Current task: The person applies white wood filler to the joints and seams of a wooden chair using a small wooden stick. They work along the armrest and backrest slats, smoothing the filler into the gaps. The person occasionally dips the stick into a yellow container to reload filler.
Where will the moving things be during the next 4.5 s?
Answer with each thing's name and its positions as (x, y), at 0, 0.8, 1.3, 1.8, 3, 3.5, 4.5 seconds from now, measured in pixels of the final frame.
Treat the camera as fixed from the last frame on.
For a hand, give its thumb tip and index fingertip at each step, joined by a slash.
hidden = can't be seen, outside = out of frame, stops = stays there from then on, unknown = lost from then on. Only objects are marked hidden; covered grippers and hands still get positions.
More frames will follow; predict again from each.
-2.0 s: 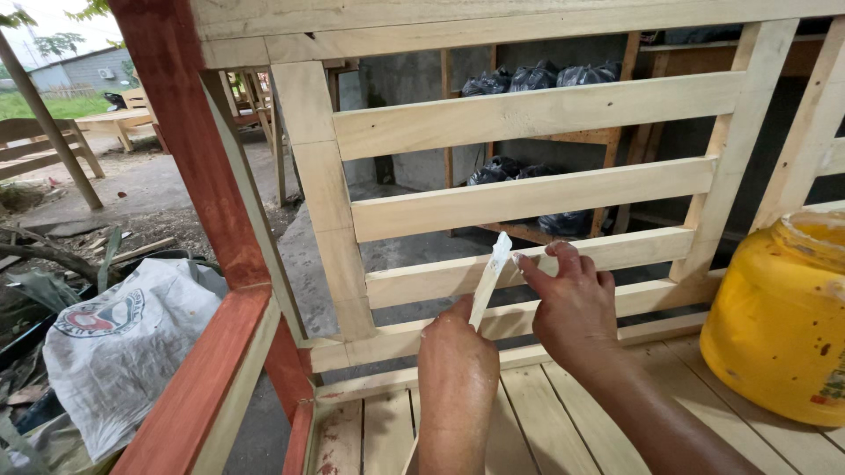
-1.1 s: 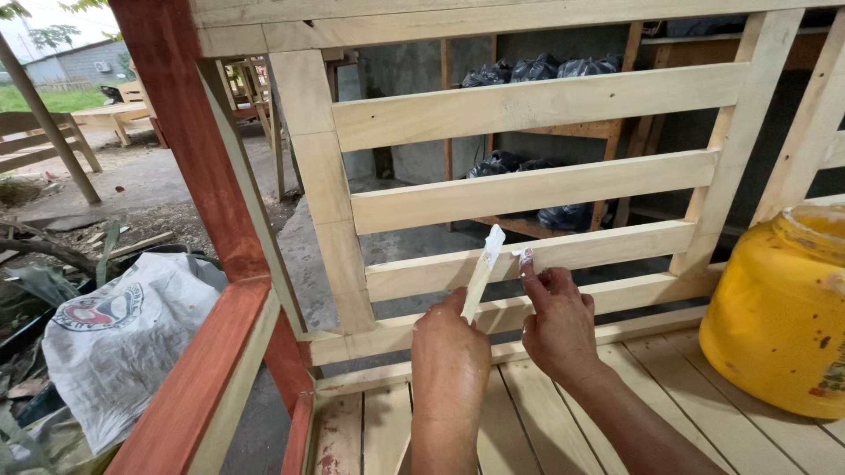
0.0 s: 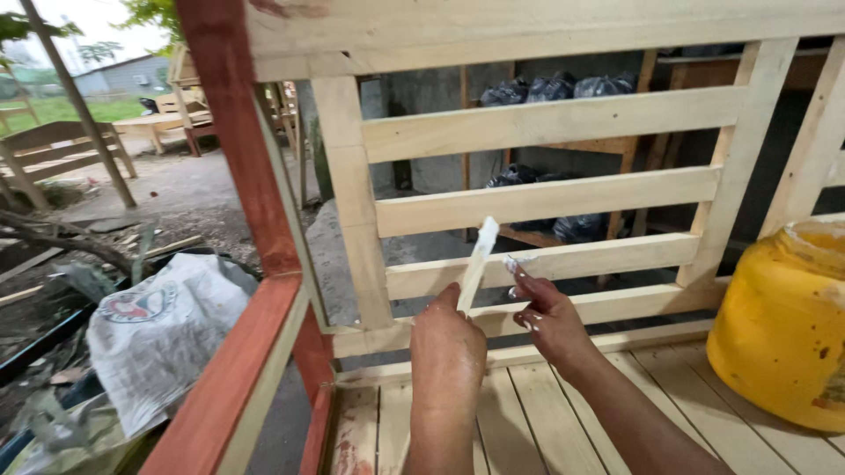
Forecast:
thin wooden stick with white tip: (474, 272) (381, 262) (371, 257) (394, 270) (383, 258) (382, 257) (388, 262)
left hand: (455, 325)/(453, 293) (380, 305)/(371, 297) (379, 301)/(372, 291) (397, 317)/(392, 299) (390, 303)/(380, 282) stops
right hand: (520, 320)/(513, 272) (447, 257)/(433, 224) (440, 223)/(421, 202) (430, 225)/(412, 202) (437, 237)/(408, 212) (424, 254)/(416, 217) (434, 251)/(409, 213)

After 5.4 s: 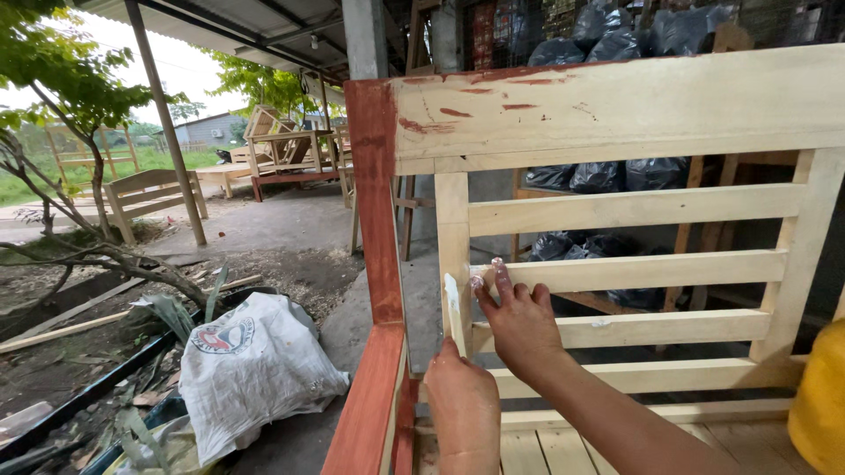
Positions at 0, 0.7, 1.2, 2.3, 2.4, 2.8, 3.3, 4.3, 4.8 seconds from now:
left hand: (458, 361)/(454, 341) (462, 366)/(460, 348) (458, 367)/(456, 349) (465, 367)/(466, 358) (465, 367)/(463, 353) (464, 366)/(454, 344) (468, 366)/(459, 347) stops
right hand: (509, 322)/(481, 280) (490, 309)/(468, 299) (508, 280)/(511, 286) (495, 312)/(482, 297) (504, 313)/(485, 291) (501, 335)/(480, 290) (509, 315)/(484, 284) (507, 335)/(477, 305) (495, 339)/(479, 325)

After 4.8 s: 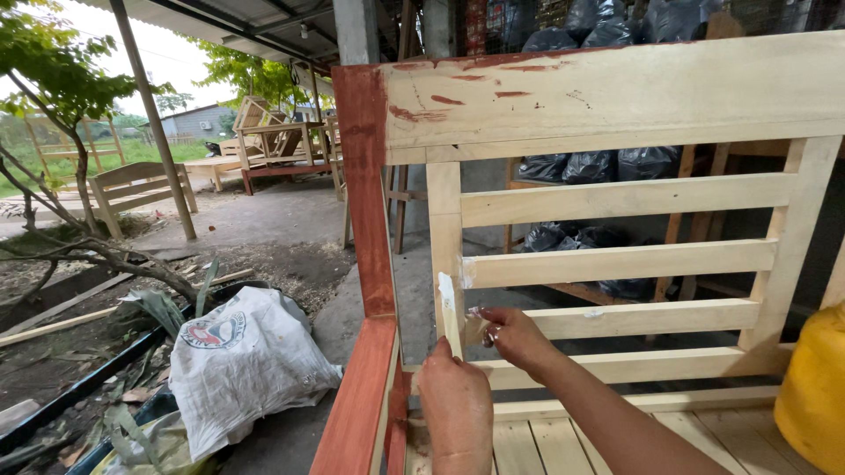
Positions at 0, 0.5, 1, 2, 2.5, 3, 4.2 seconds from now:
left hand: (455, 362)/(450, 345) (455, 362)/(449, 343) (470, 361)/(461, 346) (469, 365)/(467, 355) (463, 359)/(458, 340) stops
right hand: (488, 331)/(472, 317) (492, 341)/(467, 312) (497, 312)/(478, 272) (493, 331)/(478, 311) (498, 342)/(474, 317) (493, 338)/(471, 311) (508, 335)/(482, 315)

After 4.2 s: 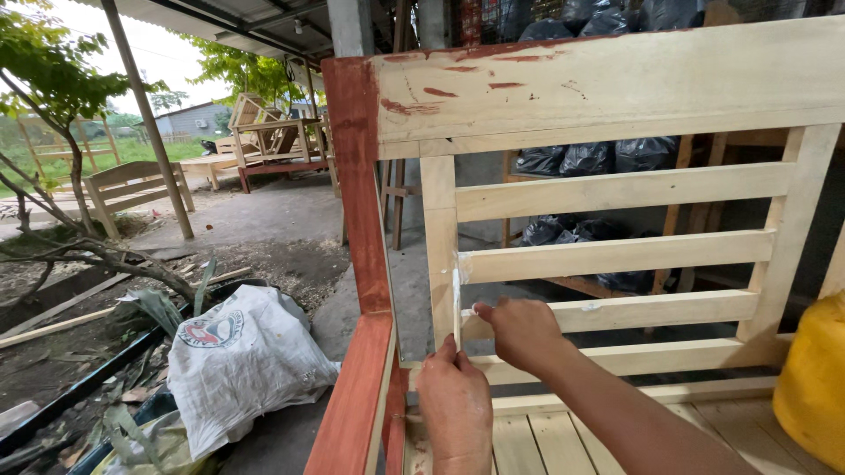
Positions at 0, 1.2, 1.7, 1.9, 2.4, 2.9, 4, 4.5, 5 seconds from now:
thin wooden stick with white tip: (457, 309) (456, 326) (457, 318) (455, 318) (458, 320) (460, 326) (455, 318) stops
left hand: (460, 356)/(453, 339) (457, 363)/(464, 352) (460, 355)/(475, 354) (459, 358)/(471, 353) (463, 360)/(470, 352) (464, 362)/(454, 347) (458, 359)/(451, 342) (459, 361)/(451, 343) (452, 357)/(444, 340)
right hand: (506, 329)/(479, 310) (485, 332)/(463, 305) (470, 330)/(460, 304) (469, 332)/(460, 301) (450, 332)/(453, 310) (509, 326)/(498, 308) (493, 325)/(473, 306) (500, 334)/(475, 312) (496, 353)/(475, 323)

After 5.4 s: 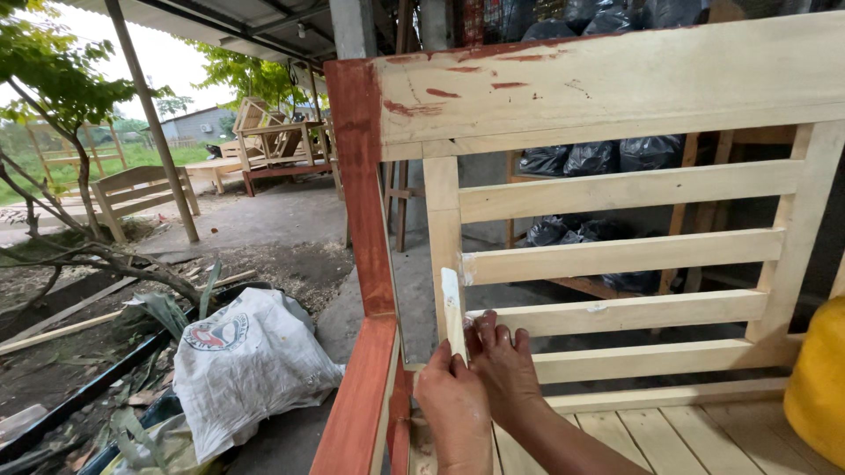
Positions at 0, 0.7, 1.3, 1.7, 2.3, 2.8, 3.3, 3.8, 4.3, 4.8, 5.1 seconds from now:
thin wooden stick with white tip: (454, 318) (448, 308) (455, 339) (460, 331) (467, 325) (468, 327) (464, 330) (451, 328) stops
left hand: (455, 355)/(444, 339) (453, 350)/(447, 339) (461, 377)/(463, 354) (464, 374)/(469, 357) (480, 359)/(486, 342) (482, 364)/(488, 353) (473, 379)/(471, 359) (461, 371)/(457, 347) (460, 370)/(458, 354) stops
right hand: (481, 363)/(475, 322) (493, 361)/(468, 329) (494, 346)/(482, 330) (473, 335)/(470, 314) (460, 336)/(470, 305) (463, 340)/(467, 302) (503, 333)/(502, 308) (499, 363)/(475, 318) (501, 369)/(473, 339) (503, 370)/(476, 335) (499, 380)/(471, 346)

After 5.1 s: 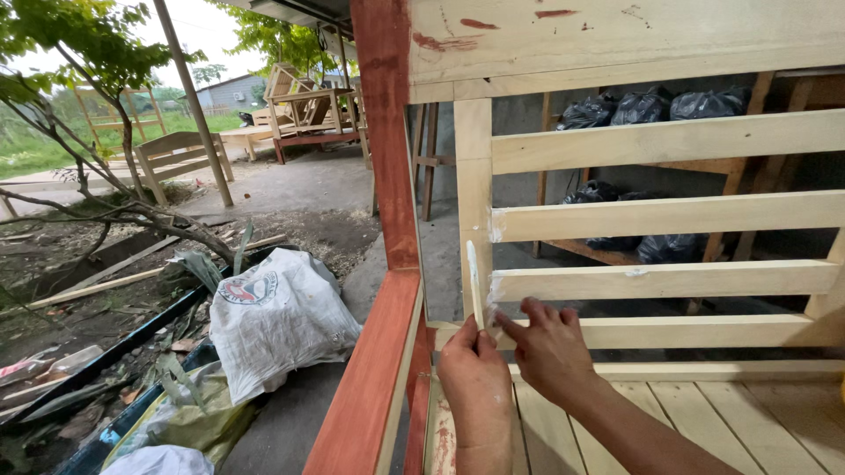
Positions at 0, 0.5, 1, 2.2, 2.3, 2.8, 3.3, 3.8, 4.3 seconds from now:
thin wooden stick with white tip: (475, 289) (470, 290) (470, 290) (468, 290) (468, 290) (470, 291) (464, 292) (460, 291) (457, 291)
left hand: (482, 334)/(476, 317) (477, 334)/(475, 316) (477, 336)/(476, 319) (474, 336)/(471, 319) (474, 336)/(473, 320) (477, 336)/(475, 316) (470, 337)/(469, 320) stops
right hand: (523, 348)/(495, 312) (527, 349)/(515, 319) (504, 363)/(498, 317) (517, 356)/(498, 321) (516, 354)/(497, 320) (517, 359)/(499, 329) (525, 328)/(493, 289) (525, 363)/(496, 323) (512, 372)/(496, 333)

